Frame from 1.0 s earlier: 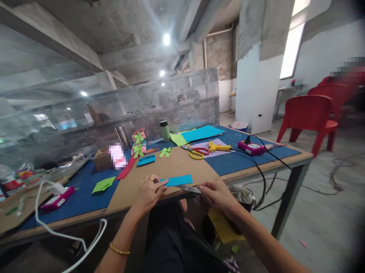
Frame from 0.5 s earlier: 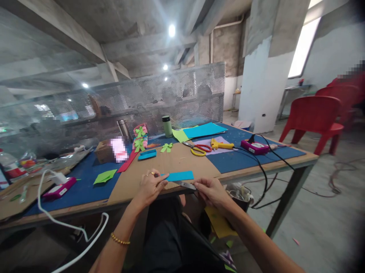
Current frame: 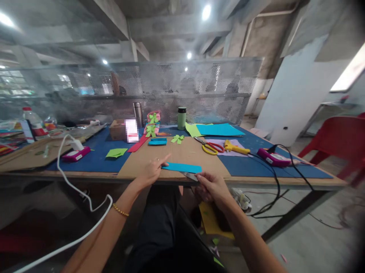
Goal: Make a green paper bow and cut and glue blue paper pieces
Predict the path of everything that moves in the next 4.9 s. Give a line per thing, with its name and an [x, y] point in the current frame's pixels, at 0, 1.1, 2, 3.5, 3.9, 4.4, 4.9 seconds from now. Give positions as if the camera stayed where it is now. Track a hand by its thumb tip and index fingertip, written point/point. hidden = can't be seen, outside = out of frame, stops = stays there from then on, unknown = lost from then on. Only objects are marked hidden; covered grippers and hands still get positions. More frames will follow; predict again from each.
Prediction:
small metal knife: [190, 177] [185, 177] [184, 177] [174, 177] [172, 177] stops
left hand: [160, 167]/[171, 154] [159, 168]/[169, 152] [160, 167]/[167, 168] [151, 167]/[166, 167] [153, 167]/[164, 167] [156, 168]/[164, 166] [151, 167]/[165, 166]
right hand: [196, 175]/[195, 179] [189, 175]/[189, 179] [187, 176]/[188, 179] [178, 175]/[178, 178] stops

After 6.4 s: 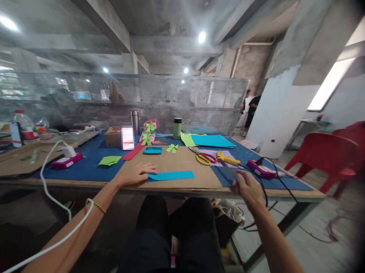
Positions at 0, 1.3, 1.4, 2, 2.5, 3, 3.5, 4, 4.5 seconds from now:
small metal knife: [228, 179] [221, 179] [228, 173] [191, 165] stops
blue paper strip: [172, 175] [173, 179] [173, 179] [177, 178] [174, 178] [176, 183] stops
blue paper strip: hidden [143, 173] [143, 173] [143, 173] [138, 166] stops
left hand: [148, 176]/[157, 175] [120, 166]/[129, 163] [126, 166]/[135, 161] [165, 189]/[169, 181] [144, 174]/[146, 169] [160, 186]/[165, 186] [159, 181]/[161, 184] [159, 183]/[158, 186] [157, 180]/[156, 183]
right hand: [237, 173]/[233, 172] [219, 171]/[220, 166] [232, 175]/[237, 176] [200, 168]/[201, 171] [190, 190]/[187, 180] [192, 189]/[189, 184] [192, 185]/[190, 184] [192, 179]/[194, 184] [192, 180]/[193, 183]

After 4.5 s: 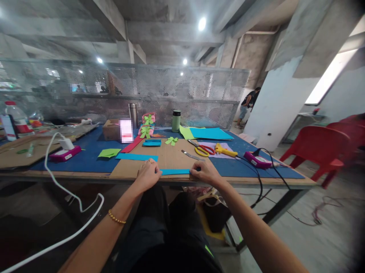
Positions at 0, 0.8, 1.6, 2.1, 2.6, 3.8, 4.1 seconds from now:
left hand: [158, 171]/[156, 174] [160, 168]/[157, 171] [161, 170]/[166, 167] [164, 172]/[178, 170] [164, 173]/[178, 170] [147, 177]/[154, 168] [151, 174]/[157, 169]
right hand: [192, 170]/[193, 173] [193, 172]/[193, 173] [193, 171]/[193, 173] [197, 172]/[196, 172] [201, 170]/[193, 167] [193, 177]/[194, 179] [191, 176]/[194, 177]

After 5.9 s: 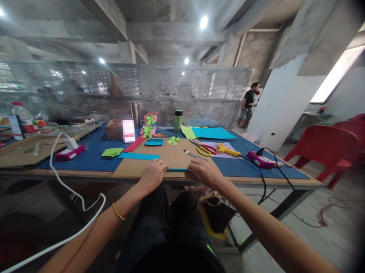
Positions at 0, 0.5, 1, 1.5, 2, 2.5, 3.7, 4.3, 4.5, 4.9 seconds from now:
left hand: [166, 168]/[167, 171] [165, 165]/[165, 168] [163, 167]/[162, 168] [158, 169]/[159, 171] [172, 184]/[175, 167] [170, 187]/[174, 168] [163, 183]/[165, 168] [174, 184]/[171, 163] [179, 187]/[179, 168] [180, 190]/[181, 168]
right hand: [189, 168]/[191, 174] [189, 166]/[190, 168] [189, 167]/[190, 168] [190, 167]/[190, 168] [193, 167]/[193, 167] [175, 184]/[176, 175] [178, 184]/[182, 169] [180, 186]/[177, 169] [181, 184]/[178, 169] [199, 183]/[198, 170]

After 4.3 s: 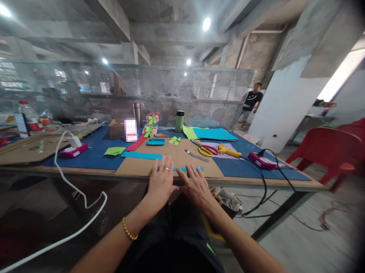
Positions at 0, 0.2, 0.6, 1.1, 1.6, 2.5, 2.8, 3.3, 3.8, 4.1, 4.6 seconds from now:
blue paper strip: [180, 169] [181, 169] [181, 169] [178, 170] [181, 169] [181, 169] [175, 169] [180, 169] [181, 169] [182, 172] [181, 157]
left hand: [175, 183]/[173, 163] [180, 186]/[180, 168] [181, 189]/[182, 168] [180, 186]/[183, 168] [172, 183]/[173, 166] [171, 184]/[171, 166] [170, 183]/[171, 167] [174, 184]/[172, 166] [173, 176]/[172, 170] [169, 176]/[170, 170] [168, 160]/[169, 163]
right hand: [181, 185]/[178, 169] [181, 183]/[179, 169] [200, 183]/[199, 171] [178, 184]/[180, 167] [194, 182]/[198, 168] [194, 183]/[198, 169] [170, 186]/[174, 167] [195, 185]/[197, 171] [194, 175]/[198, 175] [196, 178]/[199, 178] [198, 161]/[195, 163]

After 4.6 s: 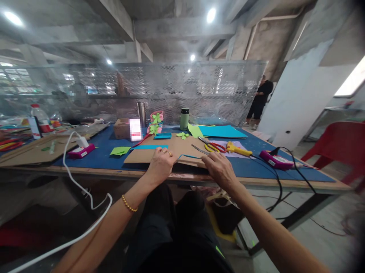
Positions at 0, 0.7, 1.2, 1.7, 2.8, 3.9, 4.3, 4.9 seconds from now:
blue paper strip: [188, 156] [184, 169] [188, 158] [163, 160] [183, 151] [188, 145] [186, 145] [187, 141]
yellow glue gun: [237, 149] [237, 149] [237, 149] [237, 149] [237, 149] [237, 149] [234, 146] [234, 138]
left hand: [174, 159]/[174, 163] [166, 183]/[165, 163] [166, 184]/[165, 165] [191, 161]/[189, 159] [181, 153]/[179, 155] [184, 149]/[182, 152] [182, 148]/[181, 151] [180, 143]/[180, 151]
right hand: [205, 161]/[203, 162] [207, 167]/[206, 171] [207, 163]/[207, 166] [196, 159]/[194, 163] [188, 150]/[188, 154] [222, 141]/[221, 146] [239, 150]/[238, 152] [234, 143]/[236, 146]

